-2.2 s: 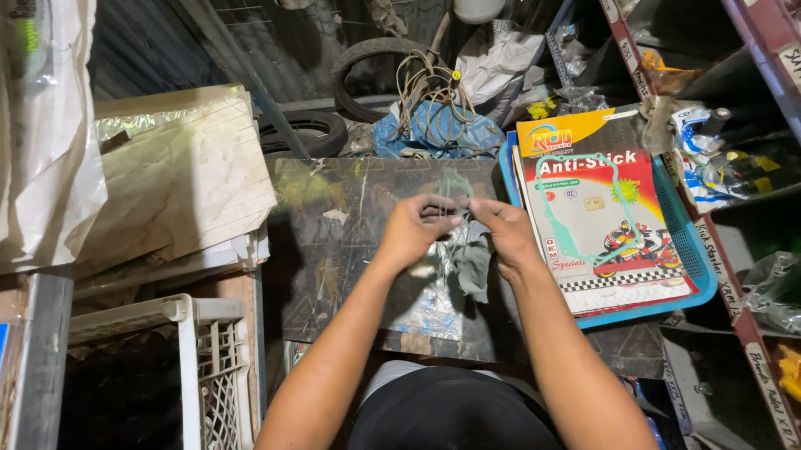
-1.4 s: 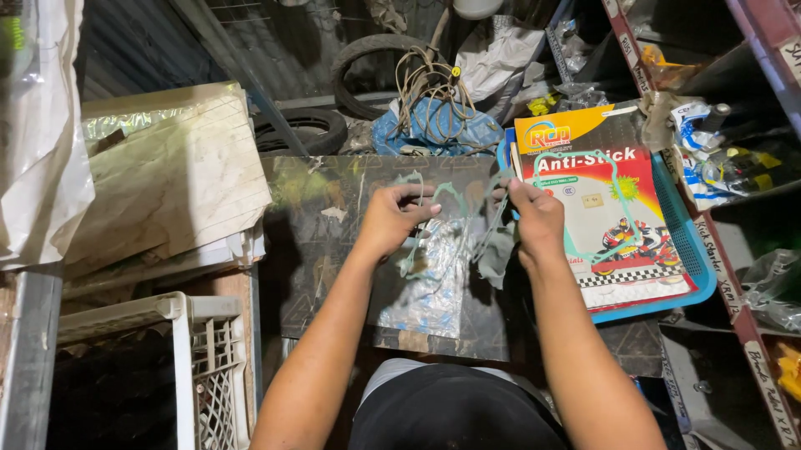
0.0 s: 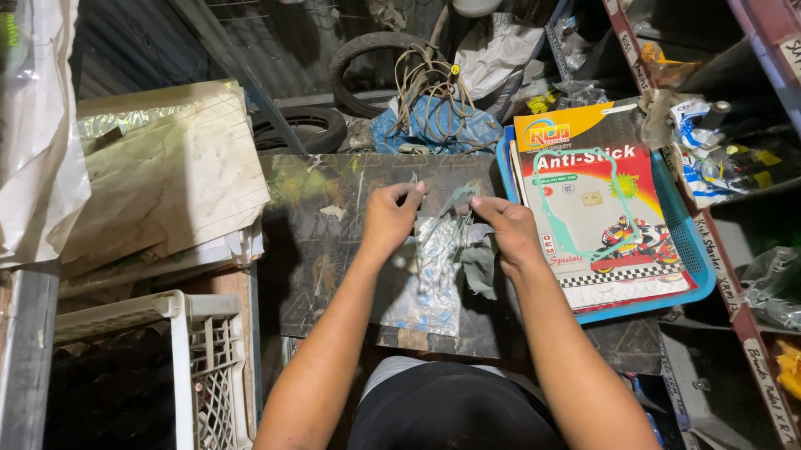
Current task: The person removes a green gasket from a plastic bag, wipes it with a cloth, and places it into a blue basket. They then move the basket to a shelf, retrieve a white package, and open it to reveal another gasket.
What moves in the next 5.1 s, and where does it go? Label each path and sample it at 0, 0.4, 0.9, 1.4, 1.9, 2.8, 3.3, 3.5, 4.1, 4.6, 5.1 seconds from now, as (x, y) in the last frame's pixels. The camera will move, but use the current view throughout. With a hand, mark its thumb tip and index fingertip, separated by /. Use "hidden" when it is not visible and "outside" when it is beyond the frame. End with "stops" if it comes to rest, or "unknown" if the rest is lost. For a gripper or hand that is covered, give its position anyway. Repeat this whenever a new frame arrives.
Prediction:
stack of green gaskets: (441, 225) (446, 223) (451, 221) (451, 210) (452, 227) (432, 232) (441, 237) (440, 239) (440, 236) (430, 236) (429, 246)
grey cloth: (478, 262) (474, 263) (471, 272) (462, 269) (473, 280) (478, 270) (493, 271) (494, 272) (493, 273) (484, 274) (465, 267)
left hand: (419, 186)/(424, 200) (422, 188)/(427, 197) (448, 196)/(455, 206) (449, 201)/(455, 209) (418, 187)/(435, 205) (387, 186)/(408, 202) (391, 194)/(410, 209) (393, 196)/(412, 213) (391, 197)/(407, 213) (387, 188)/(409, 205) (397, 196)/(410, 215)
right hand: (474, 201)/(476, 201) (471, 201)/(471, 199) (451, 212)/(457, 205) (449, 227)/(452, 221) (464, 221)/(468, 215) (466, 225)/(487, 198) (484, 234)/(493, 211) (489, 226)/(499, 206) (489, 219)/(499, 203) (464, 234)/(478, 213) (443, 237)/(456, 223)

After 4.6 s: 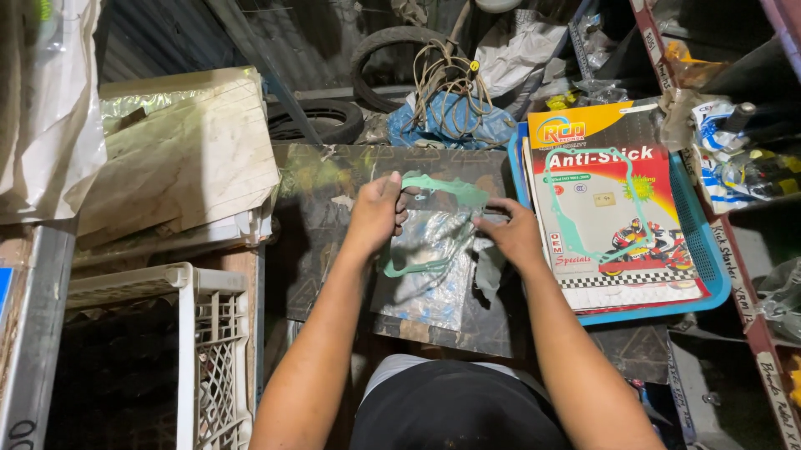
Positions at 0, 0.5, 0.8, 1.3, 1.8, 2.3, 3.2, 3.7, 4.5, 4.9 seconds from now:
stack of green gaskets: (436, 225) (433, 235) (434, 221) (439, 228) (454, 243) (496, 266) (474, 239) (451, 213) (435, 226) (442, 216)
grey cloth: (488, 266) (470, 259) (476, 269) (507, 265) (507, 280) (532, 290) (479, 272) (456, 246) (460, 260) (469, 254)
left hand: (394, 174)/(415, 192) (403, 181)/(415, 201) (410, 198)/(397, 213) (397, 194)/(397, 212) (413, 211)/(404, 195) (483, 241)/(472, 275) (446, 224)/(452, 243) (415, 198)/(422, 219) (405, 179)/(417, 186) (386, 153)/(400, 162)
right hand: (470, 226)/(485, 206) (450, 228)/(463, 216) (462, 229)/(471, 215) (481, 224)/(483, 216) (485, 243)/(487, 238) (497, 265)/(494, 234) (472, 229)/(469, 236) (450, 210)/(446, 221) (454, 206)/(449, 209) (460, 207)/(457, 212)

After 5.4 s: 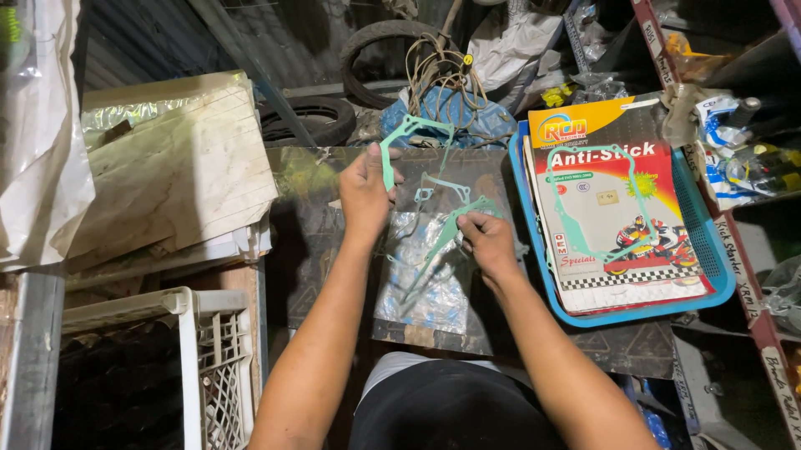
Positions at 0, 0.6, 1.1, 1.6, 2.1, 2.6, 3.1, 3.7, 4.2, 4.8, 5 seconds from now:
stack of green gaskets: (441, 219) (447, 246) (460, 247) (475, 214) (497, 226) (476, 211) (464, 238) (454, 245) (486, 242) (504, 284) (509, 279)
grey cloth: (476, 265) (489, 247) (485, 257) (522, 238) (498, 242) (469, 252) (468, 264) (478, 269) (496, 278) (538, 292) (537, 298)
left hand: (374, 146)/(397, 156) (422, 189)/(424, 207) (451, 214)/(442, 233) (376, 189)/(385, 181) (428, 206)/(428, 197) (457, 213)/(462, 233) (450, 209)/(456, 254) (434, 198)/(456, 231) (470, 216)/(485, 262) (500, 244)/(515, 268) (505, 253)/(519, 277)
right hand: (460, 217)/(457, 220) (487, 200)/(485, 211) (476, 209)/(474, 221) (564, 182)/(554, 181) (547, 189)/(533, 185) (487, 201)/(478, 201) (461, 212)/(467, 207) (460, 225)/(471, 210) (494, 231)/(493, 222) (539, 234)/(541, 220) (534, 233)/(537, 227)

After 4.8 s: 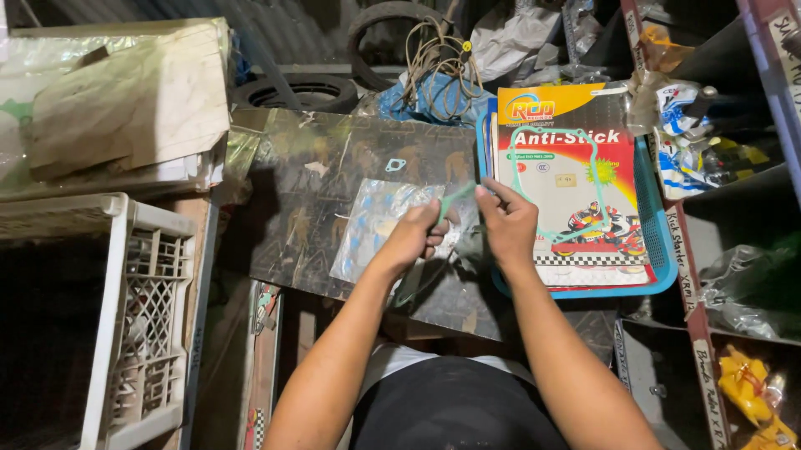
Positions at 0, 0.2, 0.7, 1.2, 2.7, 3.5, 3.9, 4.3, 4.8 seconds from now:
stack of green gaskets: (438, 238) (443, 233) (421, 246) (373, 220) (542, 181) (552, 176) (545, 164) (553, 133) (569, 175)
grey cloth: (472, 250) (471, 257) (470, 250) (428, 220) hidden (585, 233) (579, 234) (522, 231) (541, 231)
left hand: (435, 196)/(446, 220) (437, 204)/(449, 229) (407, 192)/(428, 216) (379, 165)/(394, 187) (490, 167)/(487, 164) (526, 139)/(525, 141) (502, 148)/(502, 149) (509, 152)/(509, 150) (539, 152)/(545, 147)
right hand: (477, 194)/(483, 182) (474, 194)/(478, 189) (444, 205)/(456, 167) (418, 178)/(403, 167) (588, 174)/(590, 172) (607, 174)/(613, 171) (572, 191)/(571, 194) (521, 198)/(512, 209) (586, 178)/(570, 178)

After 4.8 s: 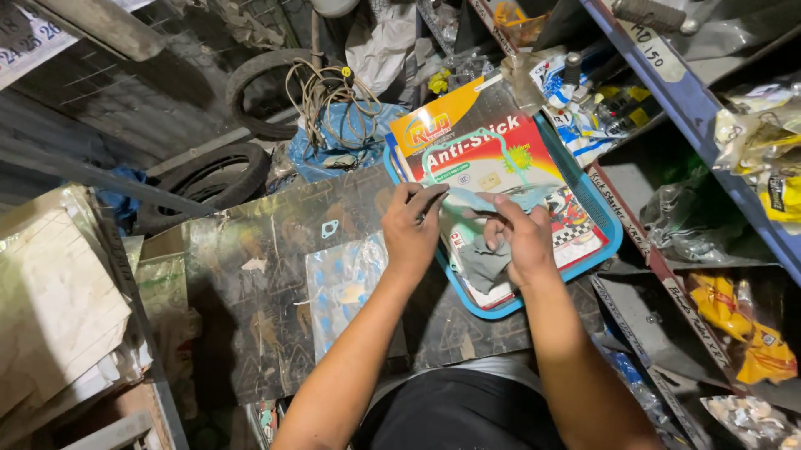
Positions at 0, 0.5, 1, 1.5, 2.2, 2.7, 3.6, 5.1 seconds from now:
stack of green gaskets: (482, 202) (478, 169) (482, 185) (483, 178) (479, 180) (487, 179) (481, 186) (465, 181)
grey cloth: (483, 265) (492, 258) (545, 256) (543, 256) (541, 256) (540, 260) (538, 258) (363, 284)
left hand: (444, 194)/(447, 189) (468, 203)/(462, 209) (461, 216)/(455, 222) (462, 213)/(449, 211) (488, 239)/(478, 222) (483, 230)/(479, 225) (482, 243)/(481, 236) (323, 334)/(306, 292)
right hand: (499, 198)/(486, 199) (500, 202)/(491, 214) (549, 214)/(552, 201) (538, 219)/(542, 193) (537, 212)/(530, 206) (529, 225)/(523, 221) (532, 223)/(525, 221) (371, 301)/(352, 289)

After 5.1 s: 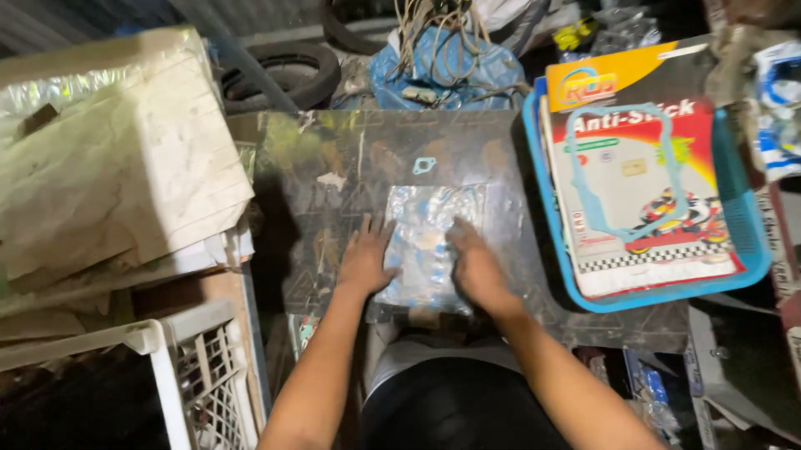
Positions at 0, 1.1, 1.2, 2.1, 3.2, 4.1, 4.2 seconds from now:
grey cloth: (461, 234) (429, 213) (436, 232) (473, 211) (390, 214) (492, 214) (491, 206)
clear plastic bag with blue print: (428, 246) (428, 260) (432, 254) (435, 215) (430, 205) (426, 217) (425, 215)
left hand: (399, 271)/(391, 223) (395, 272)/(391, 229) (398, 270)/(392, 226) (411, 212)/(408, 213) (428, 277)/(421, 254) (406, 251)/(395, 230) (392, 246)/(367, 237)
right hand: (464, 254)/(446, 235) (423, 240)/(413, 213) (439, 259)/(420, 234) (476, 210)/(481, 189) (378, 237)/(377, 215) (487, 224)/(496, 200) (478, 208)/(491, 193)

